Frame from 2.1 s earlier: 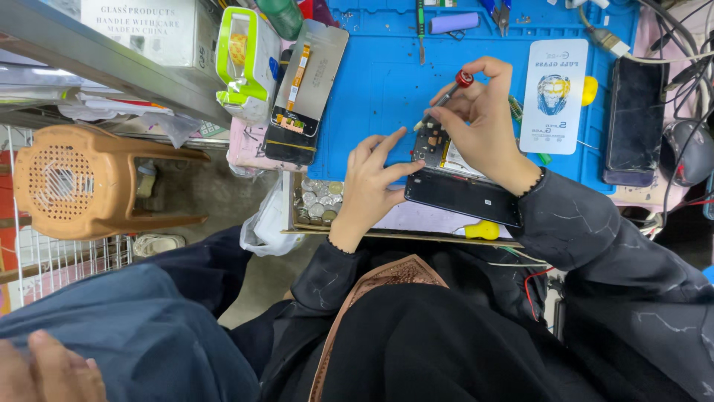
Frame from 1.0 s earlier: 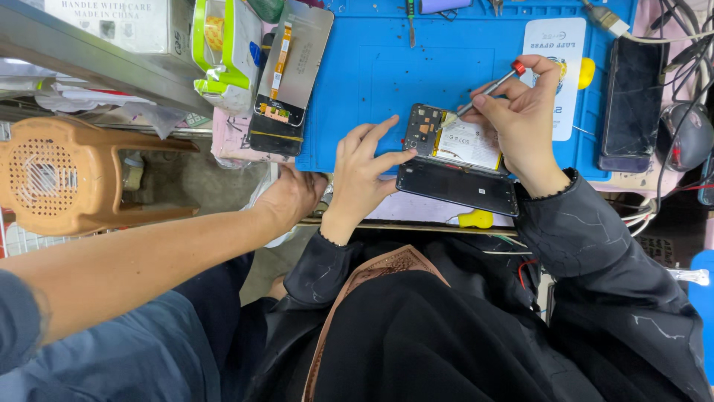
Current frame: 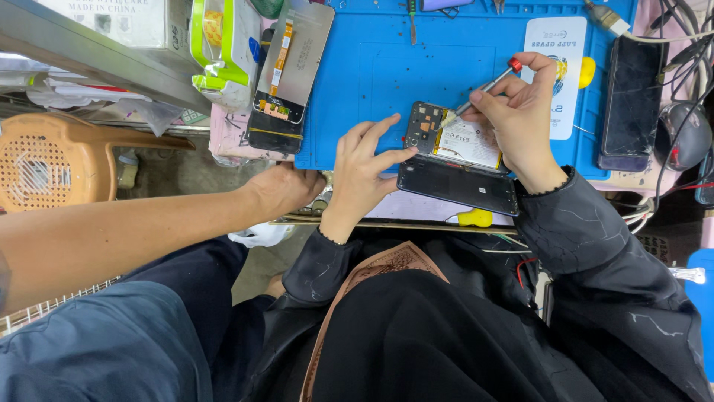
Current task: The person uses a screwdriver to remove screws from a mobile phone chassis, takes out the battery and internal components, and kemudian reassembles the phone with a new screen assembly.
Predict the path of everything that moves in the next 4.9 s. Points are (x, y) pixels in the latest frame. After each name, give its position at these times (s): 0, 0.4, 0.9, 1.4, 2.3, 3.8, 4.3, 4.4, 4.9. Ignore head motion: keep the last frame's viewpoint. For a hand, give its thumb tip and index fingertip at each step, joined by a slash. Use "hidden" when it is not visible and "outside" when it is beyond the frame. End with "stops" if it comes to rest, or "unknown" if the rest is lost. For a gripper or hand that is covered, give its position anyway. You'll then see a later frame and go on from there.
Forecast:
red-capped precision screwdriver: (482, 92) (482, 91) (482, 89) (477, 102) (449, 107) (455, 116) stops
right hand: (477, 92)/(513, 57) (479, 90)/(516, 55) (475, 87)/(516, 54) (471, 116)/(510, 78) (447, 111)/(483, 76) (454, 121)/(489, 89) (458, 122)/(493, 93) stops

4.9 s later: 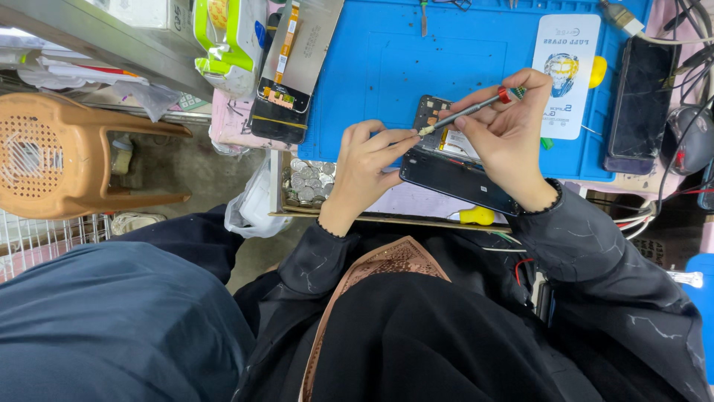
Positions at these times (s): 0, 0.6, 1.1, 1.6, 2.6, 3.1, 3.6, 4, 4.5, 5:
red-capped precision screwdriver: (464, 112) (462, 115) (458, 120) (483, 103) (498, 87) (492, 91) (496, 89) (492, 90) (458, 106) (460, 109)
right hand: (465, 119)/(504, 93) (460, 122)/(499, 97) (457, 128)/(493, 105) (480, 111)/(523, 84) (496, 85)/(538, 52) (496, 84)/(533, 51) (494, 85)/(531, 56) (488, 96)/(530, 61) (460, 120)/(463, 102) (449, 116)/(458, 96)

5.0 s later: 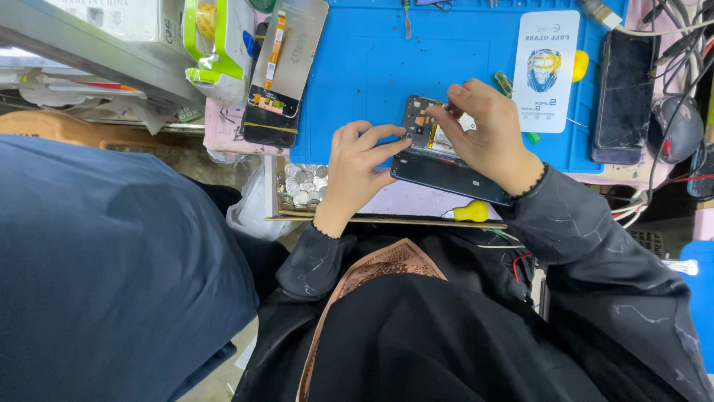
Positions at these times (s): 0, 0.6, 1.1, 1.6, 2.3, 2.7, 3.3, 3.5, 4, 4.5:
red-capped precision screwdriver: (448, 107) (441, 103) (447, 103) (444, 105) (436, 103) (446, 91) (426, 101) (422, 101) (465, 78) (455, 94)
right hand: (439, 114)/(446, 95) (449, 115)/(457, 91) (439, 111)/(452, 82) (434, 117)/(456, 82) (440, 114)/(452, 85) (442, 111)/(465, 70) (426, 109)/(446, 69) (421, 109)/(443, 69) (466, 84)/(502, 45) (457, 92)/(486, 55)

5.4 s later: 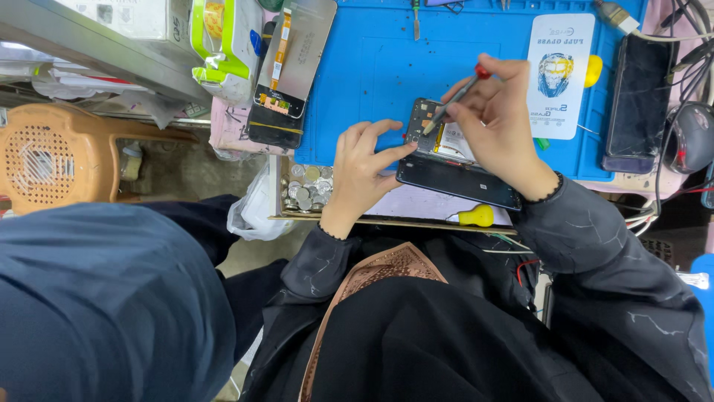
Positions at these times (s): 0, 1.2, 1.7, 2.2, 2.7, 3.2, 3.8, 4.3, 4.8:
red-capped precision screwdriver: (455, 99) (425, 125) (433, 121) (433, 118) (429, 117) (413, 124) (413, 126) (478, 111) (563, 92)
right hand: (454, 109)/(482, 69) (436, 137)/(436, 114) (423, 127)/(438, 103) (416, 121)/(439, 89) (432, 134)/(452, 102) (423, 132)/(427, 105) (413, 132)/(418, 109) (407, 133)/(413, 106) (543, 108)/(582, 82)

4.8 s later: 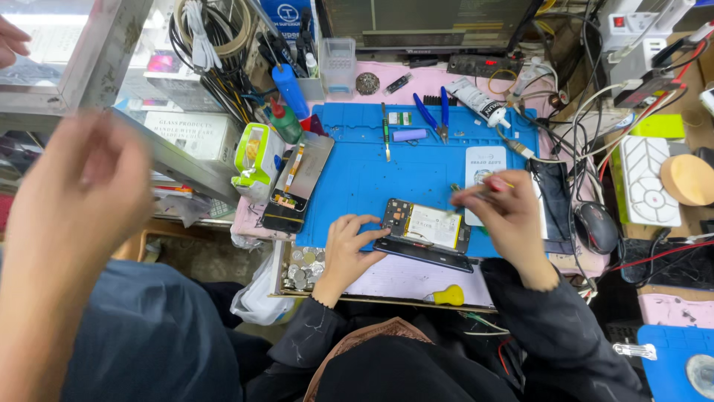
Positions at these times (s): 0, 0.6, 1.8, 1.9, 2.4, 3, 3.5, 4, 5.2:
red-capped precision screwdriver: (482, 190) (634, 325) (419, 171) (416, 178) (415, 190) (420, 182) stops
right hand: (471, 200)/(489, 183) (626, 327)/(659, 334) (421, 176)/(427, 170) (421, 183)/(424, 177) (430, 201)/(428, 192) (444, 217)/(443, 207) (444, 235)/(440, 202) (444, 227)/(445, 210) (443, 223)/(436, 211)

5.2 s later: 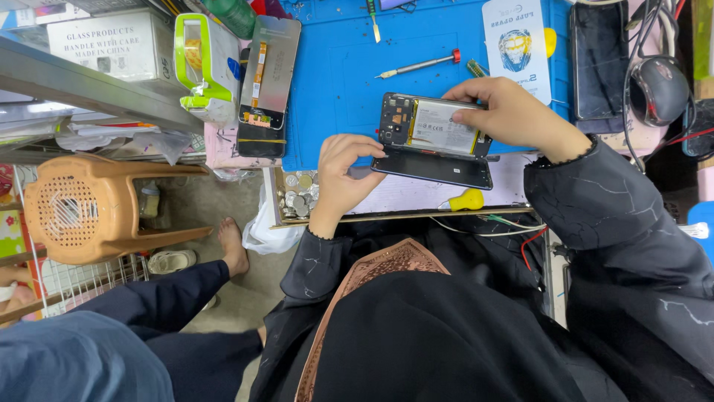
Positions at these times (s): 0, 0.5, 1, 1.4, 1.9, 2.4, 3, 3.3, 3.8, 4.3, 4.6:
phone chassis with battery: (435, 126) (432, 127) (433, 130) (437, 133) (430, 145) (425, 155) (418, 155) (421, 154) (431, 141) (428, 147) (426, 154)
dark phone back cover: (432, 168) (431, 170) (430, 171) (431, 169) (430, 170) (427, 172) (416, 167) (419, 164) (431, 143) (429, 151) (427, 157)
left hand: (386, 167)/(379, 157) (385, 167)/(379, 157) (387, 168)/(378, 157) (387, 165)/(377, 152) (387, 164)/(375, 151) (388, 162)/(379, 131) (387, 159)/(377, 138) (391, 158)/(379, 140) (389, 140)/(378, 112) (397, 165)/(392, 137) (390, 189)/(395, 132)
right hand: (454, 117)/(444, 103) (444, 126)/(444, 94) (438, 124)/(442, 107) (448, 134)/(442, 114) (436, 155)/(433, 136) (441, 174)/(432, 153) (447, 184)/(437, 162) (453, 178)/(440, 158) (455, 162)/(450, 134) (453, 167)/(453, 145) (450, 172)/(445, 153)

